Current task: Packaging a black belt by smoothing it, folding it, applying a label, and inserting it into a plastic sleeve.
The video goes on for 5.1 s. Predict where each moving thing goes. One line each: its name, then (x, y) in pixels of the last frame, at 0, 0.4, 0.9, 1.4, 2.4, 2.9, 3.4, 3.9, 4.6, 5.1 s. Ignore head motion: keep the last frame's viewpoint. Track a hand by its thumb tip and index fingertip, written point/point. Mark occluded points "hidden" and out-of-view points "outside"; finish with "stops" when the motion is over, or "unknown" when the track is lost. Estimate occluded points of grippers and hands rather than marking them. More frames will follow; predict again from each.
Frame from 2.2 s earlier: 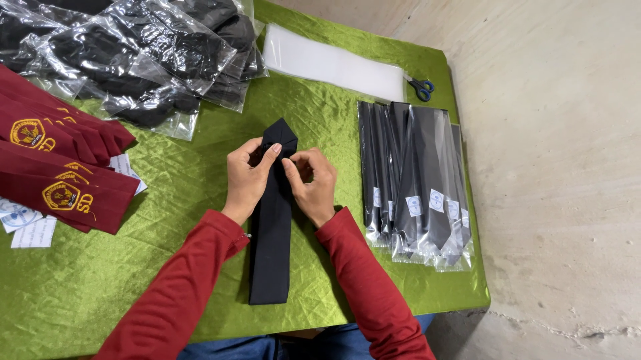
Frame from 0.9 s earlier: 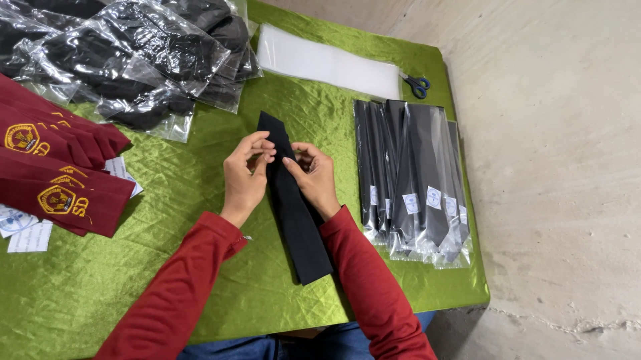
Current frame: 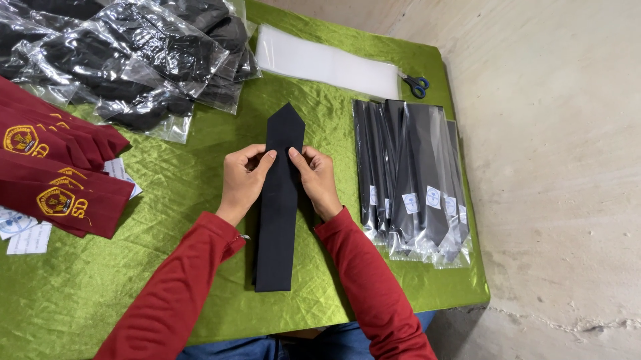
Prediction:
black folded necktie: (279, 198) (278, 209) (277, 216) (276, 217) (276, 220) (277, 220) (275, 216) (277, 197) (279, 177) (287, 172)
left hand: (272, 151)/(276, 153) (276, 156)/(276, 166) (271, 148)/(267, 176) (274, 148)/(262, 180) (278, 152)/(264, 175) (276, 150)/(262, 178) (264, 142)/(262, 174) (270, 145)/(266, 171) (267, 150)/(278, 147) (276, 156)/(281, 145)

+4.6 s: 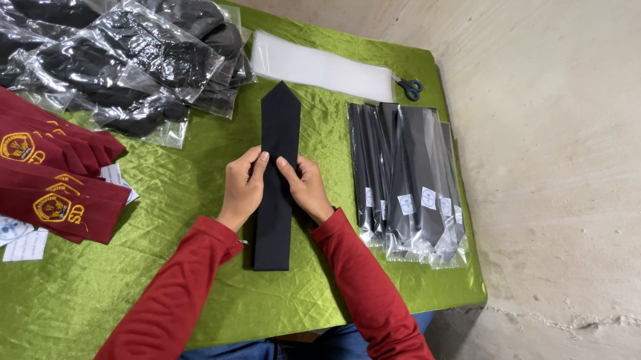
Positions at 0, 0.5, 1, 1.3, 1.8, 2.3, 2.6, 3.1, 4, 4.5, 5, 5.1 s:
black folded necktie: (275, 180) (283, 175) (273, 168) (276, 164) (277, 149) (275, 142) (277, 144) (273, 142) (280, 146) stops
left hand: (263, 153)/(273, 151) (272, 159)/(277, 149) (256, 154)/(267, 146) (266, 155)/(273, 139) (267, 157)/(268, 131) (266, 158)/(269, 130) (271, 161)/(269, 130) (271, 158)/(265, 131) (266, 180)/(268, 130) (264, 152)/(263, 132) stops
right hand: (279, 147)/(279, 170) (293, 151)/(287, 169) (274, 154)/(273, 164) (278, 155)/(276, 165) (279, 157)/(274, 149) (276, 160)/(274, 145) (274, 165)/(275, 144) (270, 167)/(279, 135) (284, 159)/(294, 128) (290, 156)/(290, 133) (285, 158)/(287, 134) (275, 162)/(285, 134)

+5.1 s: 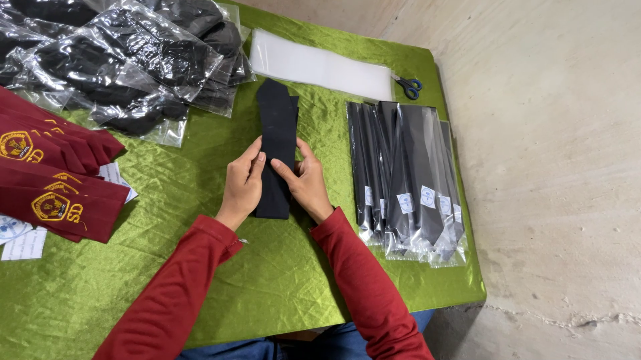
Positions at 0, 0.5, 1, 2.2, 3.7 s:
black folded necktie: (278, 149) (282, 153) (287, 165) (276, 188) (268, 203)
left hand: (261, 152)/(262, 133) (263, 157)/(267, 137) (273, 166)/(275, 149) (255, 148)/(261, 132) (262, 150)/(268, 143)
right hand: (275, 161)/(284, 133) (294, 149)/(287, 136) (296, 147)/(291, 143) (286, 157)/(285, 137) (279, 162)/(285, 160)

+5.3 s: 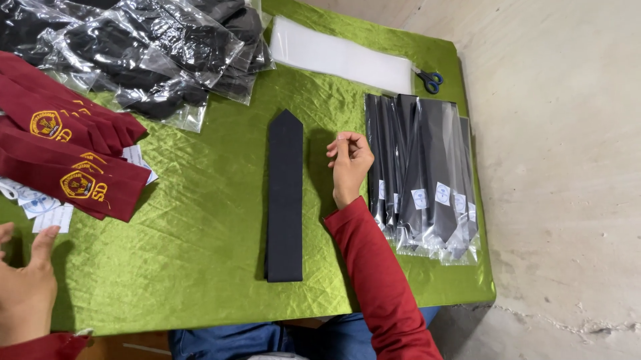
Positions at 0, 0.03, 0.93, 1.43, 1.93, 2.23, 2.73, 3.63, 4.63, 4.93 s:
white square logo label: hidden hidden (53, 217) (68, 226) (198, 175) (289, 147) (293, 157) (290, 156) (292, 147) (285, 147)
left hand: (58, 224)/(19, 228) (58, 224)/(19, 228) (77, 219)/(42, 211) (62, 238)/(60, 221) (198, 183)/(200, 157) (288, 151)/(292, 130) (290, 157)/(295, 139) (284, 153)/(286, 141) (270, 149)/(271, 141) (262, 151)/(266, 133)
right hand: (340, 136)/(338, 139) (342, 136)/(341, 139) (341, 134)/(338, 138) (336, 134)/(333, 138) (331, 137)/(328, 140) (307, 144)/(304, 140) (301, 144)/(300, 152) (295, 150)/(297, 157) (296, 148)/(303, 154) (292, 151)/(300, 138)

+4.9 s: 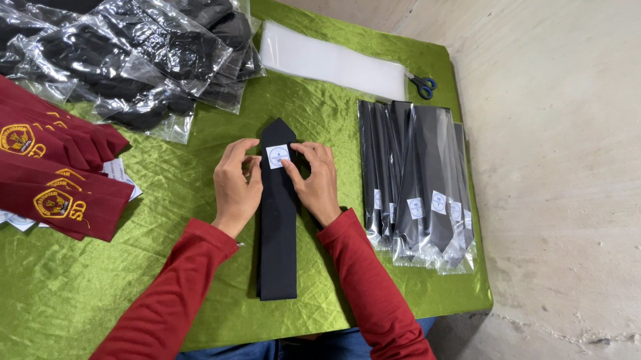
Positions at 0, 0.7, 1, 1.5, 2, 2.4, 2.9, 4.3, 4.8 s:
clear plastic sleeve: hidden hidden hidden hidden hidden hidden hidden (324, 50) (306, 78)
left hand: (253, 162)/(257, 143) (260, 164)/(270, 152) (261, 163)/(269, 151) (261, 164)/(268, 151) (260, 163)/(267, 150) (230, 150)/(235, 134) (210, 141)/(220, 126) (221, 145)/(232, 133) (228, 147)/(237, 136)
right hand: (284, 161)/(292, 147) (296, 161)/(289, 155) (296, 160)/(289, 155) (296, 159)/(290, 155) (296, 158)/(291, 154) (313, 150)/(307, 147) (330, 120)/(327, 114) (323, 47)/(320, 61) (325, 64)/(334, 64)

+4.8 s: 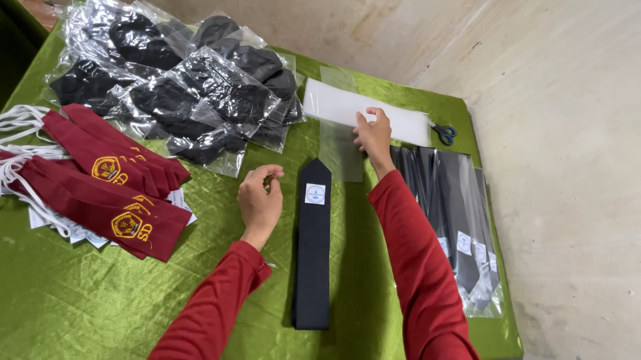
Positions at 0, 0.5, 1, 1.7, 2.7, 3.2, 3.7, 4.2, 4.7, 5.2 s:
clear plastic sleeve: (342, 124) (340, 127) (342, 124) (338, 123) (321, 112) (322, 113) (320, 115) (322, 116) (320, 116) (314, 118)
left hand: (272, 182)/(281, 172) (275, 181)/(283, 174) (285, 176)/(287, 173) (287, 163)/(288, 163) (308, 152)/(299, 133) (307, 149)/(302, 137) (311, 156)/(300, 135) (317, 159)/(300, 136) (302, 152)/(299, 151) (290, 145)/(286, 148)
right hand: (359, 114)/(366, 113) (350, 186)/(350, 178) (347, 179)/(347, 175) (348, 175)/(348, 174) (328, 161)/(332, 151) (330, 161)/(331, 160) (329, 162)/(333, 165) (330, 161)/(334, 166) (329, 161)/(333, 164) (318, 180)/(328, 172)

